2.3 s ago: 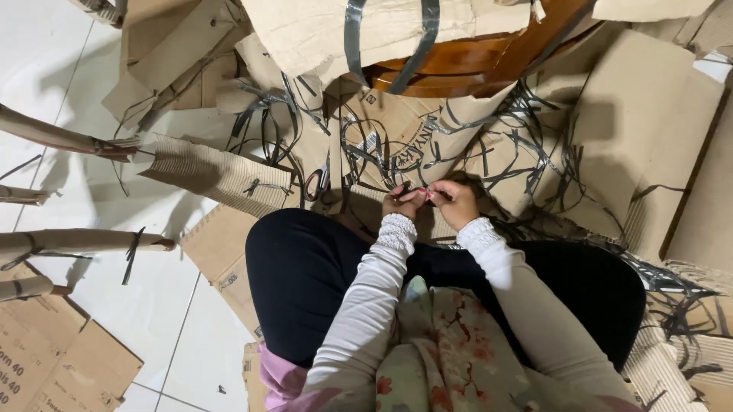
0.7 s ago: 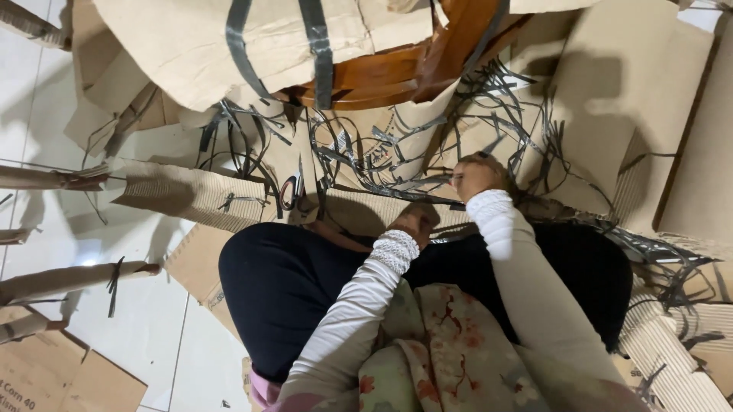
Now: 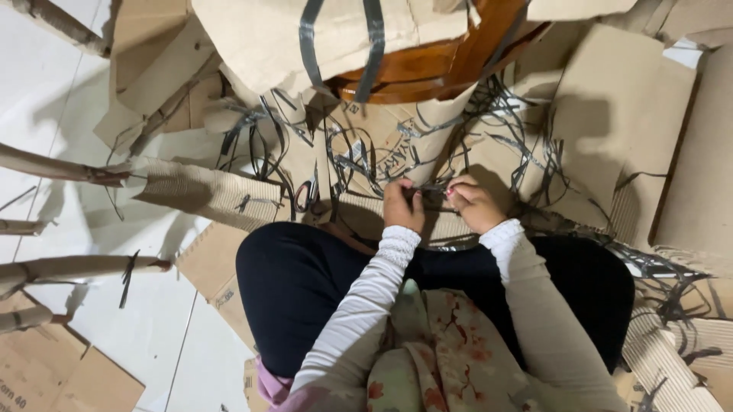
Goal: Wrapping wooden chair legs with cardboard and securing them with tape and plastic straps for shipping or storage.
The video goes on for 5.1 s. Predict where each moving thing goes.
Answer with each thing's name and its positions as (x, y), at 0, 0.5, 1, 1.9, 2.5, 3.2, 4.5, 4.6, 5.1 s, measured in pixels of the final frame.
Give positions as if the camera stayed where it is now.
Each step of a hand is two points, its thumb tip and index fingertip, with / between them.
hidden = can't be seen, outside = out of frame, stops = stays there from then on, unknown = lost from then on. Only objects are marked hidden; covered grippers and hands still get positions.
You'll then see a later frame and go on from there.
wooden chair with cardboard-covered seat: (384, 37) (405, 19) (388, 10) (306, 54) (336, 72) (389, 30) stops
corrugated cardboard strip: (208, 193) (208, 193) (208, 193) (208, 193) (208, 193) (208, 193) (208, 193) (208, 193) (157, 231)
black plastic strap: (433, 192) (464, 199) (505, 193) (438, 204) (476, 190) (389, 191) (342, 212) (338, 213) (278, 237)
left hand: (419, 194)/(412, 184) (443, 175)/(429, 151) (409, 175)/(403, 157) (330, 172)/(323, 168) (336, 185)/(333, 168) (386, 221)/(351, 187) (349, 230)/(315, 193) (335, 260)/(319, 235) (297, 278)/(295, 263)
right hand: (449, 194)/(448, 200) (464, 176)/(454, 183) (535, 147)/(523, 173) (420, 204)/(427, 203) (475, 208)/(480, 204) (377, 198)/(380, 185) (345, 218)/(335, 215) (336, 221)/(325, 220) (287, 261)/(265, 230)

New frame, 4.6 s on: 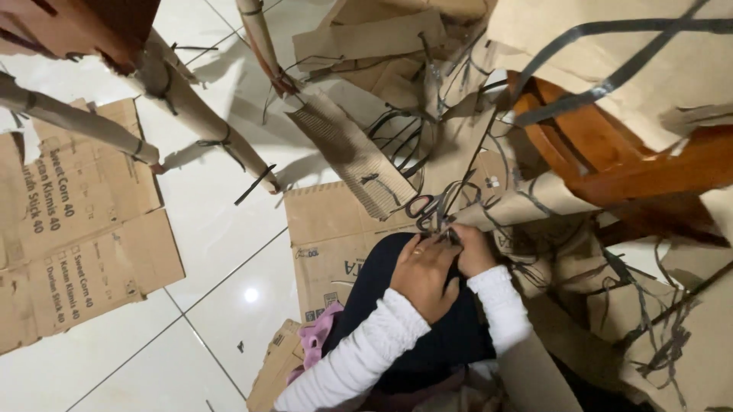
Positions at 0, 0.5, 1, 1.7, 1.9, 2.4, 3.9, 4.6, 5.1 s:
wooden chair with cardboard-covered seat: (636, 114) (636, 114) (636, 114) (636, 114) (636, 114) (590, 118) (588, 94) (610, 82) (608, 84)
corrugated cardboard strip: (349, 154) (341, 156) (337, 146) (481, 249) (536, 282) (548, 304) stops
black plastic strap: (451, 235) (382, 213) hidden hidden hidden (625, 252) hidden hidden (566, 265)
left hand: (457, 279)/(457, 249) (426, 271)/(433, 259) (423, 266)/(429, 260) (460, 272)/(471, 270) (512, 300)/(527, 302) (482, 246)/(451, 205) (457, 174)/(454, 152) (440, 153)/(437, 126) (436, 133)/(417, 110)
right hand: (444, 239)/(435, 231) (374, 238)/(375, 200) (392, 199)/(394, 192) (558, 323)/(557, 312) (590, 352)/(589, 339) (614, 256)/(628, 253) (601, 226)/(629, 231) (577, 231)/(605, 239) (536, 245)/(558, 263)

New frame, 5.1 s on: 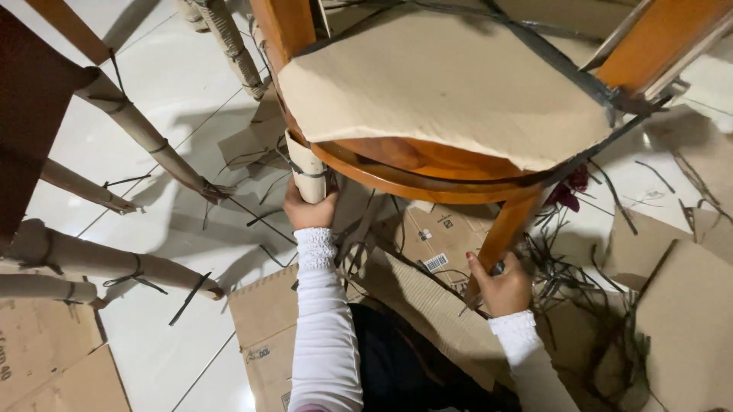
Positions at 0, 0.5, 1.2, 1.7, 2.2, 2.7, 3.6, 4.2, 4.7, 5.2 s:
wooden chair with cardboard-covered seat: (447, 109) (435, 148) (425, 163) (393, 186) (404, 197) stops
corrugated cardboard strip: (429, 303) (429, 303) (439, 312) (459, 310) (457, 282) (460, 258) (511, 247) (579, 232) (568, 262) (522, 241)
black plastic strap: (497, 268) (496, 301) (495, 345) (501, 326) (507, 307) (513, 287) (520, 277) (573, 291) (570, 312) (504, 264)
left hand: (334, 188)/(311, 174) (329, 189)/(303, 174) (319, 189)/(302, 180) (331, 209)/(274, 201) (409, 273)/(405, 244) (448, 274)/(427, 241) (473, 341)/(467, 304) (426, 276)/(428, 262) (432, 281)/(430, 276) (429, 296)/(426, 285)
right hand: (465, 257)/(491, 267) (434, 284)/(478, 267) (494, 349)/(495, 353) (525, 355)/(526, 342) (496, 337)/(498, 320) (488, 295)/(503, 278) (501, 270)/(509, 272) (551, 277)/(558, 282) (550, 323)/(545, 295) (482, 269)/(487, 270)

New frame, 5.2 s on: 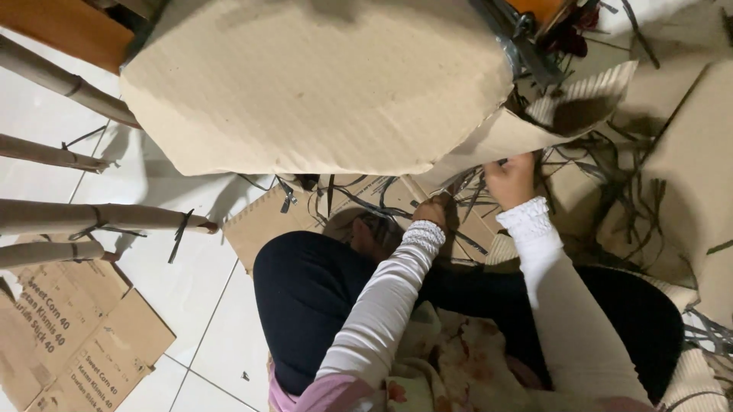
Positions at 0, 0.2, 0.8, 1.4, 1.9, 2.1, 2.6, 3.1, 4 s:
corrugated cardboard strip: (515, 132) (511, 135) (463, 152) stops
black plastic strap: (502, 162) (500, 163) (502, 169) (542, 194) (505, 218) (500, 225) (478, 224) (472, 219) (489, 209)
left hand: (441, 215)/(438, 205) (460, 236)/(460, 218) (444, 260)/(460, 243) (473, 211)/(462, 195) (472, 215)/(478, 209) (461, 218)/(469, 210) (467, 222)/(459, 211) (458, 216)/(462, 213) (441, 202)/(435, 200)
right hand: (479, 172)/(485, 173) (479, 168)/(483, 164) (485, 167)/(498, 158) (607, 149)/(532, 145) (526, 178)/(503, 182) (526, 195)/(517, 194) (481, 230)/(475, 222) (485, 222)/(478, 219) (549, 222)/(538, 214)

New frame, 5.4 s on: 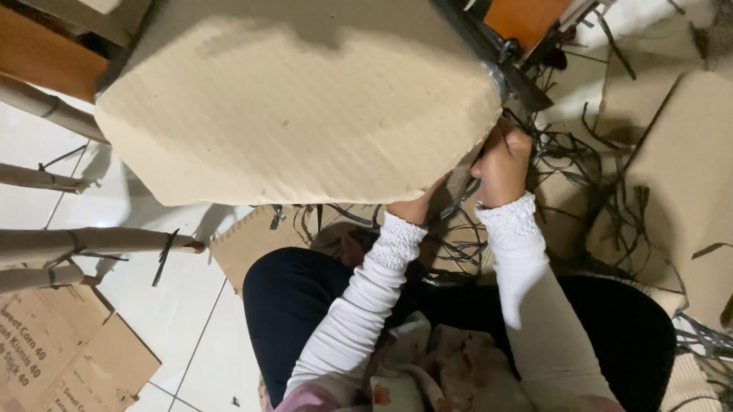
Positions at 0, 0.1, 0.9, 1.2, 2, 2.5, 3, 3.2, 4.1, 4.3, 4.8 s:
corrugated cardboard strip: (458, 181) (452, 181) (452, 141) (458, 130) (443, 140) (459, 140) (449, 181) (451, 182) (442, 204) (438, 204) (441, 193)
black plastic strap: (460, 200) (458, 198) (476, 162) (461, 177) (402, 183) (444, 177) (494, 170) (500, 166) (476, 181) (471, 179) (458, 166)
left hand: (448, 179)/(407, 152) (443, 174)/(403, 151) (439, 119)/(417, 116) (434, 115)/(420, 115) (417, 163)/(416, 160) (454, 172)/(469, 167) (441, 166)/(453, 159) (457, 155)/(471, 150) (456, 173)/(467, 168) (461, 163)/(445, 147) (440, 160)/(438, 146)
right hand: (492, 120)/(474, 134) (487, 111)/(469, 126) (486, 92)/(483, 106) (485, 89)/(474, 100) (426, 149)/(475, 114) (468, 163)/(479, 150) (475, 155)/(466, 162) (478, 156)/(473, 157) (467, 169)/(472, 158) (474, 173)/(471, 167) (468, 156)/(452, 158)

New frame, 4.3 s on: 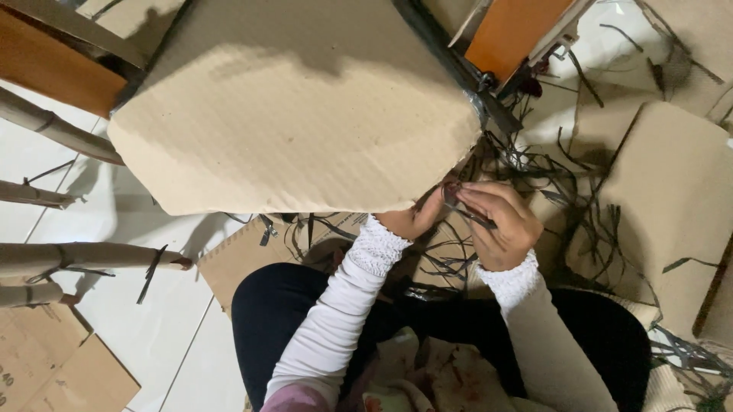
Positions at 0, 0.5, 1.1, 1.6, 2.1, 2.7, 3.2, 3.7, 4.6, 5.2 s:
corrugated cardboard strip: (431, 235) (434, 224) (449, 224) (449, 224) (449, 224) (449, 224) (440, 199) (443, 201) (438, 223) (446, 198)
black plastic strap: (460, 204) (447, 191) (449, 187) (439, 200) (448, 200) (474, 201) (468, 191) (474, 198) (452, 202) (461, 177)
left hand: (450, 185)/(434, 169) (430, 181)/(428, 167) (443, 191)/(433, 184) (432, 221)/(436, 220) (437, 205)/(435, 206) (434, 218)/(446, 225) (415, 201)/(411, 193) (378, 182)/(409, 164) (442, 193)/(446, 187) (437, 179)/(422, 164)
right hand: (464, 200)/(461, 193) (459, 183)/(443, 184) (461, 186)/(455, 192) (459, 192)/(456, 189) (461, 220)/(459, 230) (484, 193)/(485, 207) (473, 164)/(475, 176) (481, 173)/(479, 186) (453, 202)/(451, 200) (465, 176)/(466, 171)

